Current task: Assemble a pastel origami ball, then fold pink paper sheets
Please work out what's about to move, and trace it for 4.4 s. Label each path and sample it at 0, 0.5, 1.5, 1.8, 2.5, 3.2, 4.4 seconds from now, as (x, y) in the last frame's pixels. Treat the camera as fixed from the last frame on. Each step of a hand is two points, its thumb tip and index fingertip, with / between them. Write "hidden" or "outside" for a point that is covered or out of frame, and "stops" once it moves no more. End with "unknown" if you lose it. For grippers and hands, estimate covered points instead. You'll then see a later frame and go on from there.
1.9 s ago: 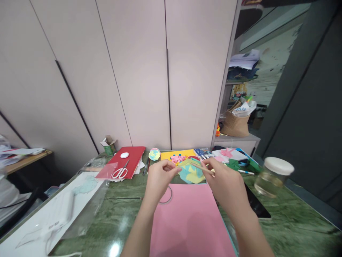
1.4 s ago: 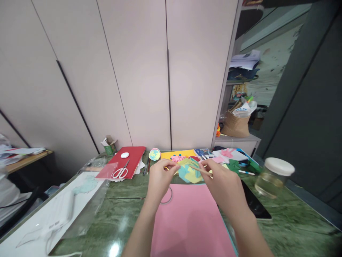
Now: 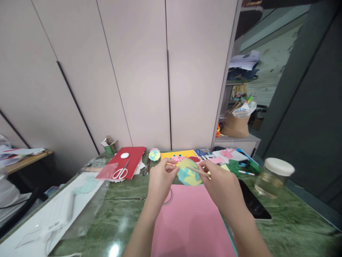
yellow and teal origami ball: (189, 172) (190, 173) (198, 163) stops
thin wooden stick: (200, 171) (200, 171) (214, 163) (214, 164) stops
left hand: (178, 168)/(177, 166) (177, 169)/(178, 165) (192, 167)/(189, 170) (191, 167)/(187, 169) (193, 170)/(186, 168) (194, 169)/(187, 170) (190, 165)/(188, 168)
right hand: (202, 169)/(201, 171) (202, 168)/(200, 171) (212, 161)/(212, 163) (212, 161)/(212, 163) (212, 160)/(213, 162) (213, 159)/(214, 162) (211, 161)/(212, 162)

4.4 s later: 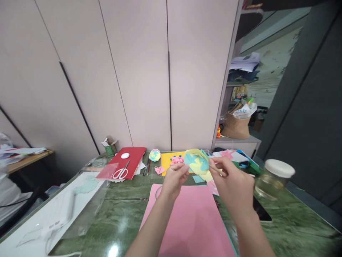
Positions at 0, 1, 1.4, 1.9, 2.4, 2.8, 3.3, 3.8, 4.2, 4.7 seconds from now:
yellow and teal origami ball: (197, 163) (195, 164) (193, 163) (195, 164) (189, 177) (189, 181) (188, 183) (189, 185) (189, 185) (190, 182)
thin wooden stick: (213, 166) (210, 170) (208, 171) (210, 168) (203, 164) (195, 162) (195, 166) (195, 169) (196, 170) (199, 169)
left hand: (191, 165)/(188, 169) (190, 168)/(182, 165) (189, 168)/(182, 165) (190, 167)/(183, 164) (184, 164)/(180, 160) (182, 166)/(185, 167) (181, 167)/(189, 166) (184, 170)/(190, 166) (187, 171)/(188, 170) (185, 168)/(186, 170)
right hand: (211, 162)/(212, 163) (208, 164)/(209, 165) (204, 165)/(206, 167) (207, 163)/(209, 166) (198, 167)/(204, 177) (199, 164)/(202, 175) (200, 168)/(200, 175) (200, 170)/(204, 180) (198, 171)/(200, 173) (200, 170)/(201, 170)

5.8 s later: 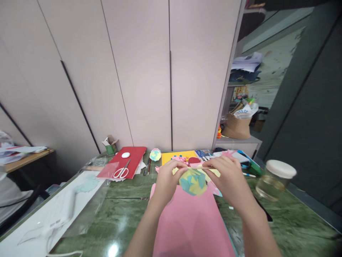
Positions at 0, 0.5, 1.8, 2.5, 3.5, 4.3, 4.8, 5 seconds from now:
right hand: (205, 167)/(205, 169) (207, 165)/(207, 170) (209, 167)/(210, 171) (208, 169)/(208, 171) (207, 171)/(205, 171) (212, 169)/(211, 173) stops

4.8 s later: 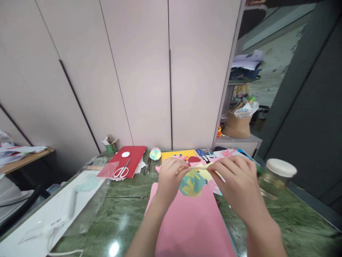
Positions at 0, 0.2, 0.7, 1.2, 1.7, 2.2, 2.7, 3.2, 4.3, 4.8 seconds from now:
yellow and teal origami ball: (192, 183) (193, 181) (193, 180) (192, 182) (193, 182) (193, 183) (194, 181) (195, 183) (191, 172) (190, 170)
thin wooden stick: (200, 168) (200, 168) (200, 169) (200, 169) (200, 168) (201, 172) (202, 171) (202, 170) (214, 156) (215, 163)
left hand: (189, 167)/(189, 169) (189, 167)/(190, 169) (188, 167)/(189, 169) (189, 167)/(189, 169) (188, 168)/(189, 168) (191, 170)/(188, 172) (191, 170)/(189, 172) (192, 169)/(190, 172) (182, 163)/(182, 166) (181, 161)/(178, 165)
right hand: (211, 169)/(212, 173) (211, 169)/(212, 173) (214, 171)/(211, 173) (212, 172)/(209, 173) (211, 171)/(210, 172) (210, 174)/(208, 174) (212, 174)/(209, 174) (212, 175)/(208, 172) (206, 161)/(203, 156) (198, 175)/(191, 161)

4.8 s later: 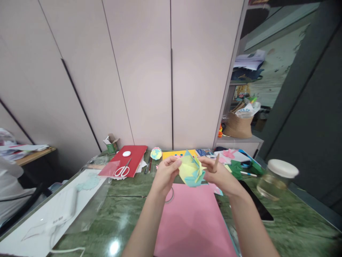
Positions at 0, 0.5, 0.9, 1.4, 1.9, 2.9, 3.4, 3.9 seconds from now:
thin wooden stick: (216, 163) (218, 162) (220, 161) (208, 162) (216, 162) (213, 162) stops
right hand: (199, 174)/(192, 161) (198, 171)/(191, 160) (200, 170)/(195, 163) (198, 173)/(193, 150) (196, 167)/(192, 153) (197, 170)/(191, 156) stops

